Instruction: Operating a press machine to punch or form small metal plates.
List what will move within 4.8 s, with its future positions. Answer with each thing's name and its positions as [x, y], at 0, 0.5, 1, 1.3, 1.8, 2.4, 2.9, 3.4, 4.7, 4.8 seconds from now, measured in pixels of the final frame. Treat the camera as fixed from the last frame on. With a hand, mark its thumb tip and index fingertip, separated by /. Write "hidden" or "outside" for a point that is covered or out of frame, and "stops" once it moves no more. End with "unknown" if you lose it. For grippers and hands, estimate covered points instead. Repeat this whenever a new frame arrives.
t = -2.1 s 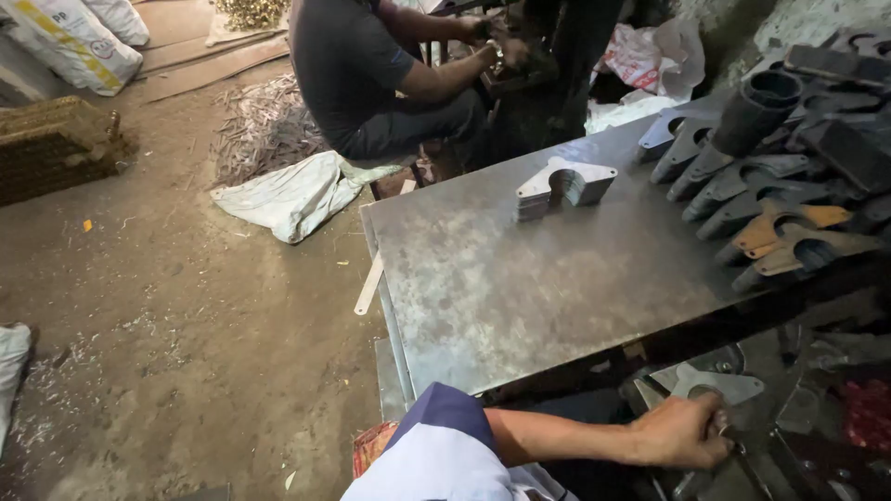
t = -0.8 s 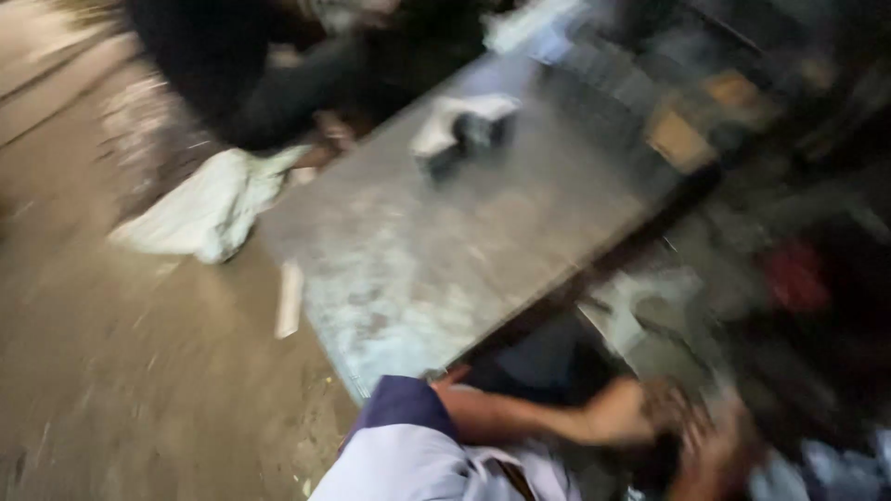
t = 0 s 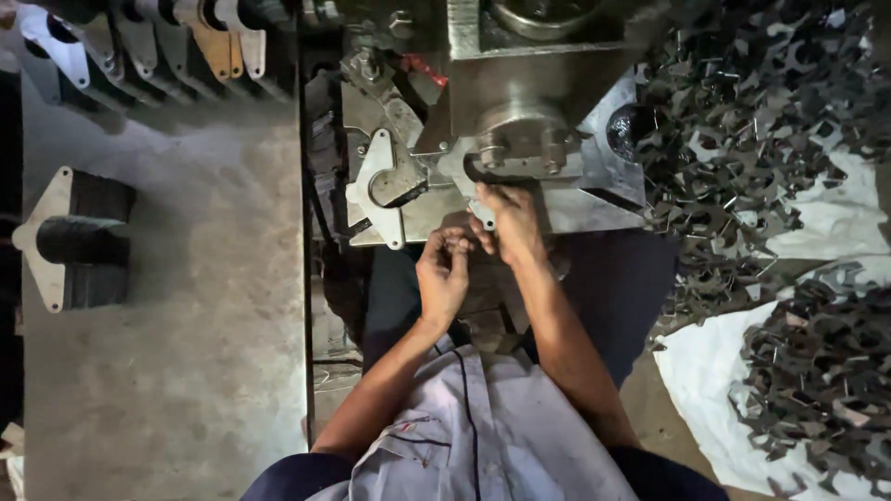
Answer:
notched metal plate: [464, 175] [489, 172] [493, 169] [495, 176] [504, 175] [652, 137] hidden hidden hidden hidden
notched metal plate: [370, 189] [370, 189] [370, 189] [370, 189] [367, 174] [414, 212] [464, 186] [465, 169] [483, 175] [488, 175]
notched metal plate: hidden hidden hidden hidden hidden [362, 195] [362, 195] [362, 195] [376, 171] [371, 170]
left hand: [464, 241]/[463, 234] [468, 171]/[466, 162] [458, 195]/[462, 185] [404, 196]/[399, 184] [374, 192]/[352, 215] [409, 223]/[406, 228] [458, 170]/[453, 191] [453, 232]/[436, 212] [361, 185]/[349, 201] [352, 184]/[340, 196]
right hand: [483, 183]/[475, 206] [543, 174]/[517, 160] [534, 176]/[521, 168] [543, 191]/[529, 177] [537, 181]/[551, 149] [626, 170]/[608, 174] [488, 204]/[484, 210] [537, 186]/[507, 206] [528, 180]/[527, 162] [526, 173]/[547, 146]

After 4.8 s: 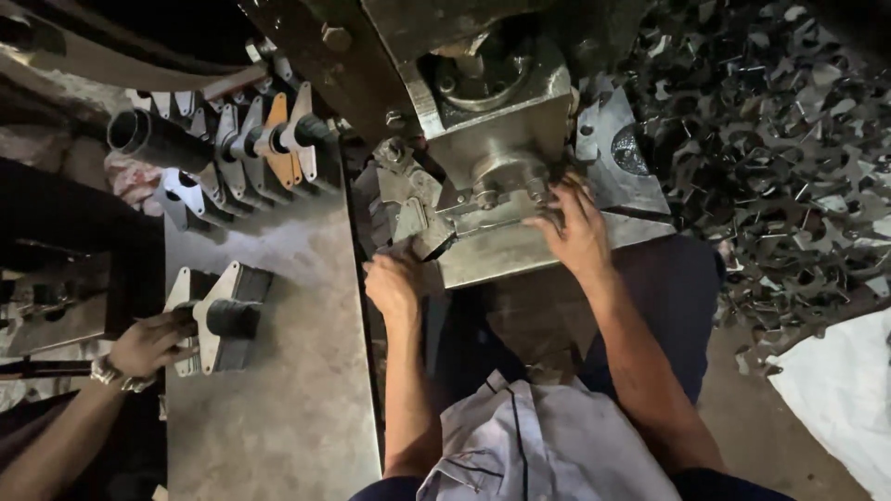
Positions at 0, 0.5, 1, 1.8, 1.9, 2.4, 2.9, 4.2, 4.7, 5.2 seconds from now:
notched metal plate: [498, 223] [660, 138] hidden hidden hidden hidden hidden hidden hidden hidden
notched metal plate: [406, 237] [466, 254] [477, 240] [511, 210] [496, 224] [477, 227] [488, 225] hidden hidden hidden
notched metal plate: hidden [404, 246] [404, 246] [404, 246] [404, 246] [404, 246] [404, 246] [400, 258] [461, 242] [465, 240]
left hand: [395, 251]/[387, 263] [464, 250]/[464, 262] [472, 234]/[468, 254] [480, 217]/[480, 201] [477, 215]/[480, 213] [491, 247]/[494, 235] [420, 255]/[400, 250] [412, 264]/[410, 274] [465, 262]/[467, 261] [471, 281]/[463, 270]
right hand: [531, 215]/[545, 188] [646, 173]/[630, 182] [509, 256]/[507, 263] [560, 199]/[539, 196] [560, 210]/[532, 201] [511, 231]/[504, 228] [529, 232]/[514, 226] [510, 273]/[498, 282] [491, 256]/[490, 272] [490, 248]/[489, 263]

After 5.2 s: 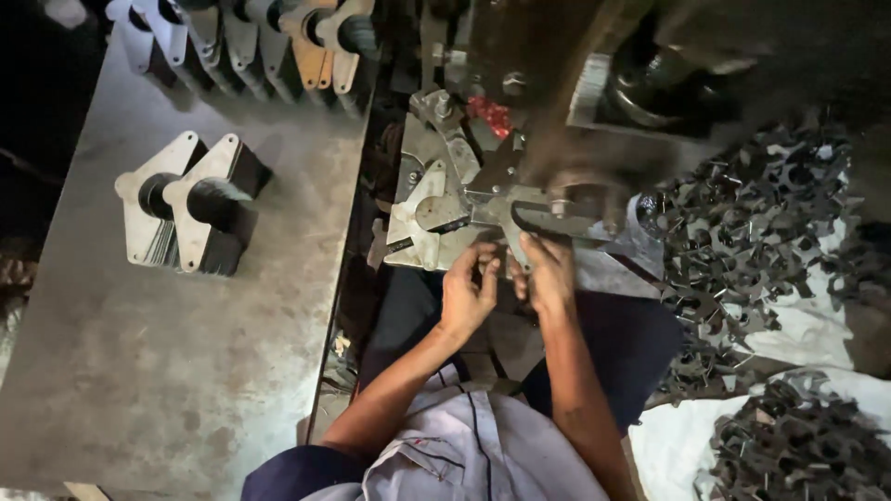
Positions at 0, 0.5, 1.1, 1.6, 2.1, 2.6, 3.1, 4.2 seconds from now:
notched metal plate: [510, 218] [551, 208] [566, 218] [578, 219] [735, 210] hidden hidden hidden
notched metal plate: [415, 216] [415, 216] [415, 216] [419, 184] [479, 246] [511, 217] [516, 206] [526, 207]
left hand: [493, 260]/[490, 246] [517, 206]/[529, 196] [470, 227]/[470, 219] [412, 197]/[390, 212] [473, 243]/[466, 249] [509, 209]/[499, 227] [507, 256]/[499, 235] [505, 246]/[511, 243]
right hand: [525, 233]/[514, 248] [580, 226]/[561, 215] [575, 232]/[565, 222] [575, 219]/[607, 198] [701, 236]/[672, 224] [531, 245]/[527, 249] [566, 231]/[533, 244] [562, 226]/[557, 216]

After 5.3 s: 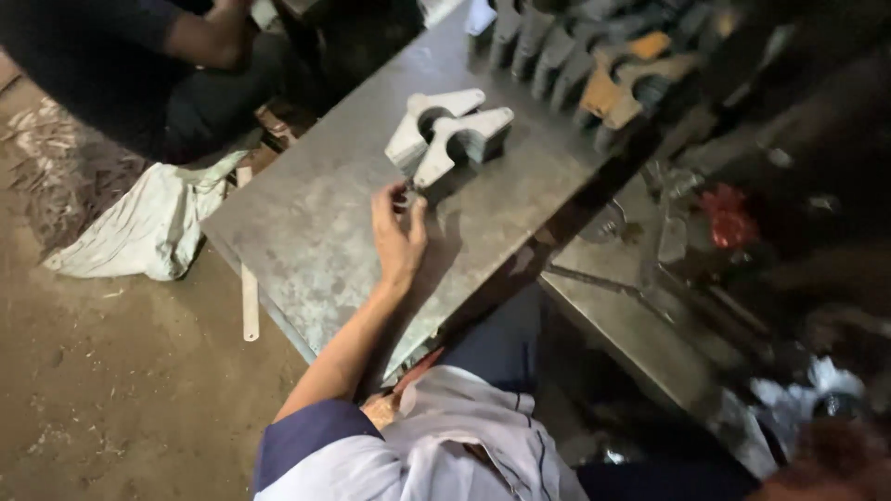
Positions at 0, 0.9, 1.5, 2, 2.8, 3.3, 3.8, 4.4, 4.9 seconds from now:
stack of notched metal plates: [464, 147] [463, 157] [510, 259] [556, 277] [599, 281] [612, 261] [622, 252] [635, 239] [635, 239]
notched metal plate: hidden hidden hidden hidden hidden hidden [651, 205] [745, 324] [769, 325]
left hand: [422, 202]/[405, 183] [425, 219]/[417, 205] [499, 252]/[494, 227] [563, 267]/[561, 243] [599, 282]/[592, 266] [614, 251]/[595, 238] [628, 216]/[611, 212] [722, 326]/[704, 336] [705, 344]/[703, 345]

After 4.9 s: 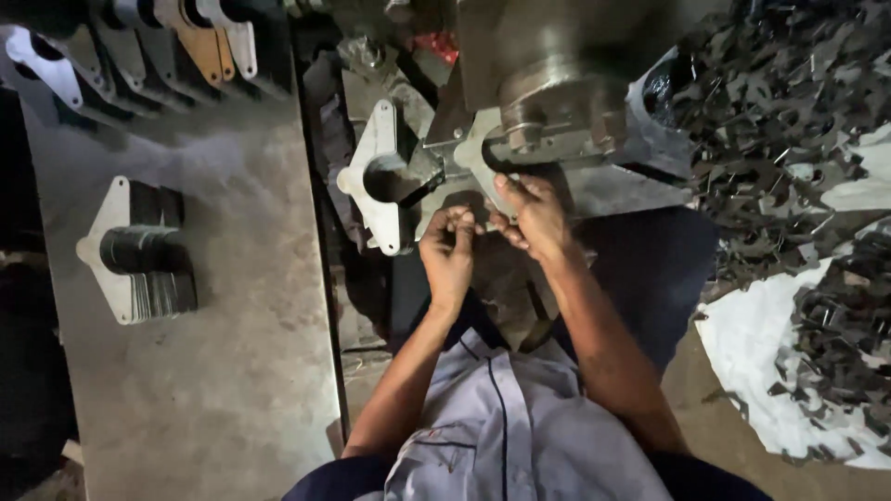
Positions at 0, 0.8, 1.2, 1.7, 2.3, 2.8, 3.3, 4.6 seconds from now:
notched metal plate: [479, 161] [488, 173] [495, 177] [486, 176] hidden hidden hidden hidden
notched metal plate: [366, 178] [366, 178] [366, 178] [369, 179] [447, 219] [464, 177] [470, 166] [484, 176]
left hand: [469, 214]/[471, 214] [470, 162]/[471, 159] [486, 215]/[490, 204] [348, 181]/[317, 188] [430, 210]/[429, 223] [451, 168]/[453, 196] [458, 239]/[449, 227] [354, 184]/[319, 185]
right hand: [500, 176]/[495, 201] [558, 169]/[530, 151] [539, 179]/[522, 174] [534, 182]/[520, 162] [619, 151]/[614, 151] [482, 207]/[478, 219] [521, 181]/[485, 206] [527, 176]/[533, 158]

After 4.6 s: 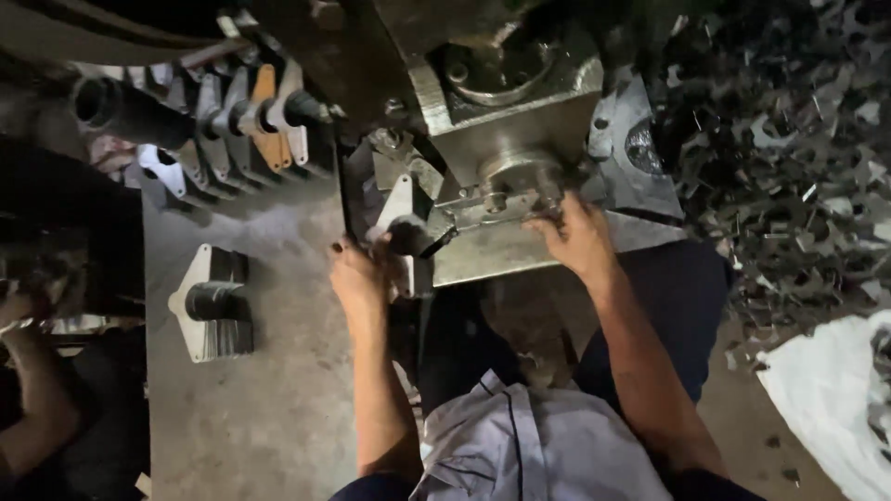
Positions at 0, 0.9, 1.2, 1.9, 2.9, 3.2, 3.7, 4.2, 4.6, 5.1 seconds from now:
notched metal plate: [397, 223] [387, 243] [385, 233] [485, 225] [506, 219] [483, 221] [488, 227] [517, 222] hidden hidden
notched metal plate: hidden hidden hidden [383, 240] [383, 240] [383, 240] [383, 240] [382, 232] [465, 251] [478, 236]
left hand: [385, 233]/[355, 236] [380, 249]/[357, 261] [370, 255]/[354, 258] [474, 240]/[475, 255] [483, 230]/[484, 213] [480, 228]/[487, 219] [397, 243]/[378, 232] [364, 251]/[358, 257] [452, 249]/[451, 268] [463, 237]/[459, 256]
right hand: [537, 220]/[542, 203] [596, 224]/[588, 224] [546, 247]/[538, 247] [494, 243]/[492, 258] [539, 224]/[518, 225] [530, 242]/[521, 242] [534, 232]/[517, 224] [539, 204]/[553, 188] [649, 187]/[613, 201] [494, 259]/[491, 272]

